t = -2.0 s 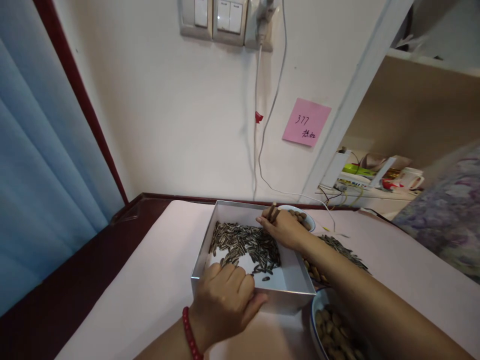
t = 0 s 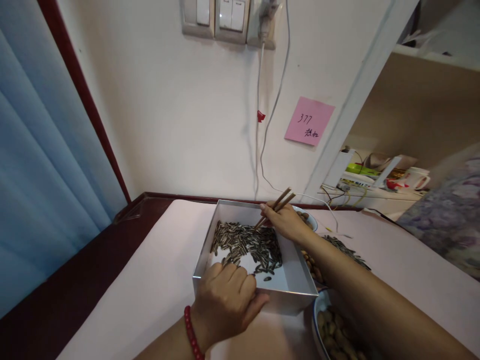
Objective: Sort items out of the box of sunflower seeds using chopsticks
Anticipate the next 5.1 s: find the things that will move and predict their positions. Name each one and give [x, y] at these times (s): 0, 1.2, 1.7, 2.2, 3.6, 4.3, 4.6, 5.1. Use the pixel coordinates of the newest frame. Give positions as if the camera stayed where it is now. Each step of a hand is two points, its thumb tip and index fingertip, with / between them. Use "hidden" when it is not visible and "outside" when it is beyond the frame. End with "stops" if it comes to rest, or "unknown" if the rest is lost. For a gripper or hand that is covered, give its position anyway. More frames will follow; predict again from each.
pair of wooden chopsticks: [275, 208] [309, 216] [271, 211] [440, 218] [276, 214] [436, 246] [374, 233] [269, 217]
right hand: [259, 206]/[262, 215] [290, 210]/[288, 223] [257, 209]/[262, 222] [377, 200]/[364, 210] [260, 210]/[266, 220] [391, 222]/[384, 232] [333, 218]/[323, 227] [252, 215]/[259, 227]

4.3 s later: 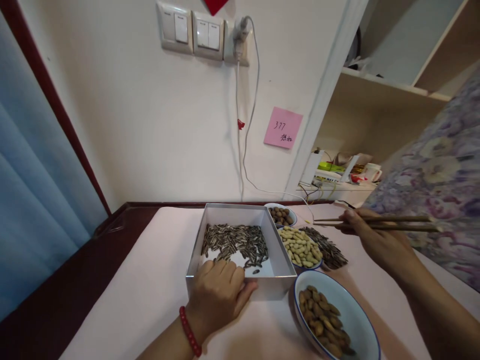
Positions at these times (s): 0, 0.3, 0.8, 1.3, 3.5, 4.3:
pair of wooden chopsticks: [375, 223] [332, 218] [254, 215] [272, 212] [384, 232] [272, 214]
right hand: [346, 208]/[343, 218] [302, 209]/[297, 218] [238, 215]/[245, 225] [255, 208]/[256, 221] [382, 220]/[365, 229] [261, 216]/[270, 227]

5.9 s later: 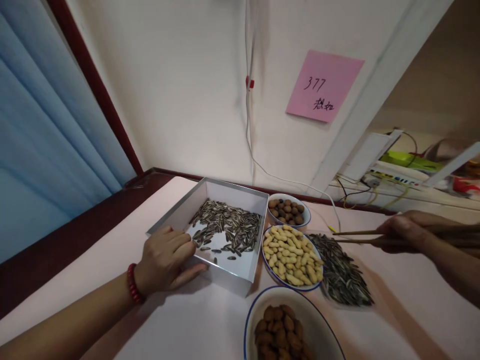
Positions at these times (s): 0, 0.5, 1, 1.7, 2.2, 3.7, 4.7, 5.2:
pair of wooden chopsticks: hidden [360, 220] [247, 204] [244, 198] [244, 198] [468, 277] [244, 196] [245, 196]
left hand: [205, 262]/[189, 259] [214, 264]/[196, 264] [213, 268]/[195, 269] [214, 267]/[194, 270] [214, 269]/[195, 269] [211, 266]/[195, 267] [214, 269]/[194, 269] [213, 262]/[195, 267]

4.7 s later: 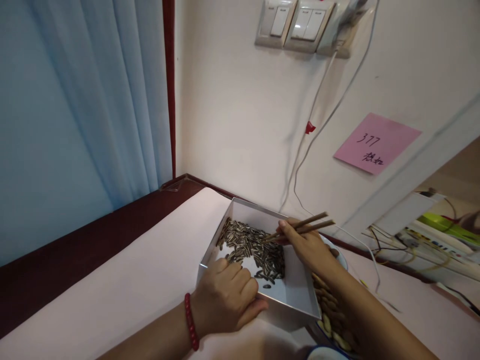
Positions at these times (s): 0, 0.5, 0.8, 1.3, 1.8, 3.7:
pair of wooden chopsticks: [299, 229] [301, 230] [303, 230] [306, 231] [279, 219] outside
left hand: [267, 302]/[247, 296] [266, 293]/[249, 294] [267, 292]/[249, 292] [266, 295]/[247, 295] [267, 298]/[247, 297] [267, 293]/[248, 294]

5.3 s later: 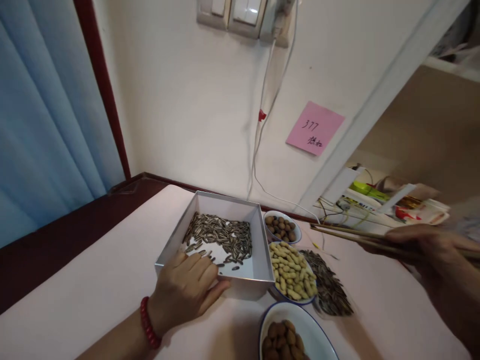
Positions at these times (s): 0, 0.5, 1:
pair of wooden chopsticks: hidden [401, 248] [256, 215]

